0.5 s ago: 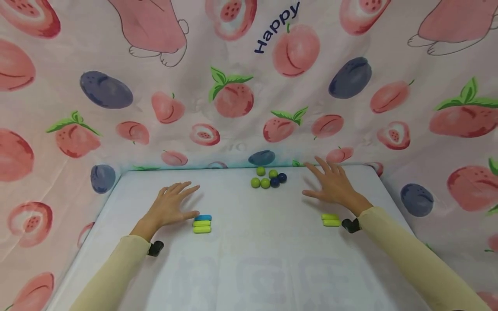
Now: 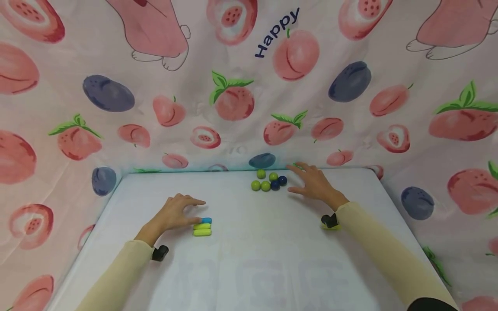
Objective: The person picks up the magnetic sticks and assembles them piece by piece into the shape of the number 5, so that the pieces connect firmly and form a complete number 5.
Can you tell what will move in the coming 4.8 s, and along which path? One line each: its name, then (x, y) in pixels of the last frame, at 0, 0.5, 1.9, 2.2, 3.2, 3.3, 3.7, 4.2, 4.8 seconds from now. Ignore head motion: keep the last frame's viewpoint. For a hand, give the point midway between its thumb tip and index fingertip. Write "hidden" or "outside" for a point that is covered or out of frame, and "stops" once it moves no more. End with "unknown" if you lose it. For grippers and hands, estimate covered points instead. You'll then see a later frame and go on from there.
light blue magnetic stick: (205, 220) (205, 220) (203, 218) (203, 218) (218, 210) (221, 209) (234, 208) (247, 210) (257, 210)
dark blue magnetic ball: (282, 181) (282, 181) (290, 183) (290, 183) (283, 201) (282, 203) (280, 208) stops
left hand: (205, 212) (206, 217) (204, 217) (205, 217) (220, 211) (223, 210) (236, 209) (249, 210) (259, 210)
right hand: (289, 178) (284, 179) (289, 184) (290, 184) (283, 201) (282, 203) (280, 209) stops

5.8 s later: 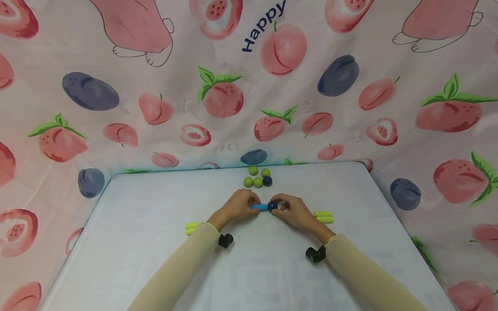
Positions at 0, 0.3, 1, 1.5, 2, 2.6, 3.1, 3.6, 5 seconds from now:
green magnetic ball: (248, 181) (248, 181) (248, 181) (248, 181) (248, 181) (248, 182) (248, 183) (245, 187) (244, 201)
left hand: (261, 207) (261, 207) (254, 195) (250, 184) (248, 182) (250, 182) (250, 182) (248, 187) (247, 201)

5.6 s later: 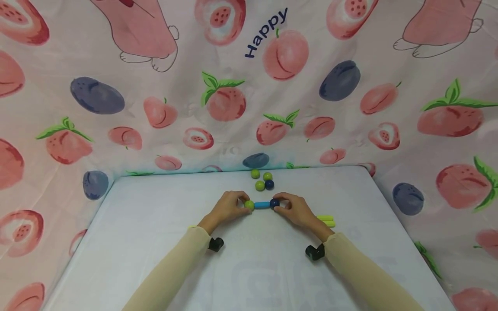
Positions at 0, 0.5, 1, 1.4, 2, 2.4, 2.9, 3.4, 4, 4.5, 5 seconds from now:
yellow-green magnetic stick: hidden hidden hidden hidden hidden (197, 228) (197, 228) (197, 228) (199, 223) (199, 222) (203, 219)
left hand: (252, 206) (252, 205) (251, 203) (249, 199) (242, 197) (226, 202) (210, 214) (202, 222) (202, 221) (204, 222) (207, 218)

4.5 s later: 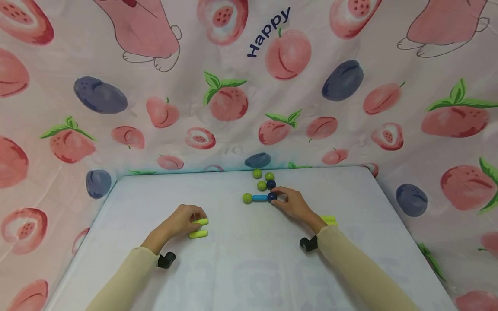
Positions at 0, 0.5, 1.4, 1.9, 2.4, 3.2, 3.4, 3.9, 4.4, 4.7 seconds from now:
yellow-green magnetic stick: (201, 222) (205, 218) (219, 214) (234, 213) (244, 211) stops
left hand: (205, 222) (209, 218) (224, 215) (238, 214) (248, 211) stops

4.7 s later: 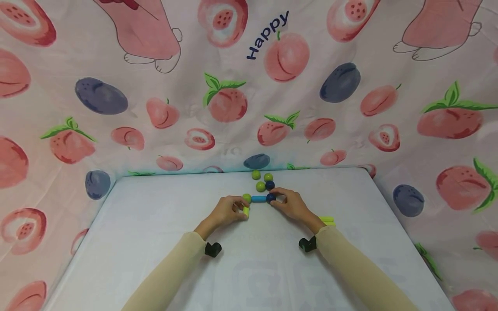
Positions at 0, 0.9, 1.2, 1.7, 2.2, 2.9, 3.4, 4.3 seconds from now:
green magnetic ball: (261, 187) (261, 187) (261, 187) (261, 187) (261, 186) (261, 185) (260, 186) (251, 191)
left hand: (249, 212) (250, 211) (251, 202) (258, 185) (265, 182) (263, 185) (263, 185) (255, 190)

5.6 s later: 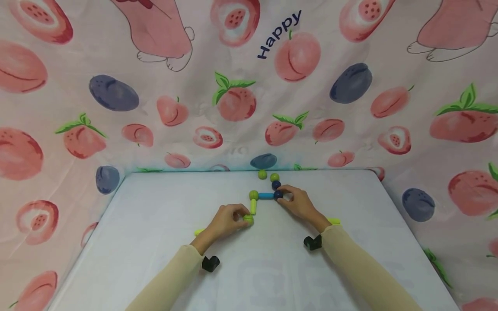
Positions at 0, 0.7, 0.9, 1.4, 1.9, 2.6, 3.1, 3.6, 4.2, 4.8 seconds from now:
right hand: (278, 195) (280, 192) (277, 191) (264, 198) (255, 206) (253, 208) (253, 206) (253, 206) (254, 207) (262, 202)

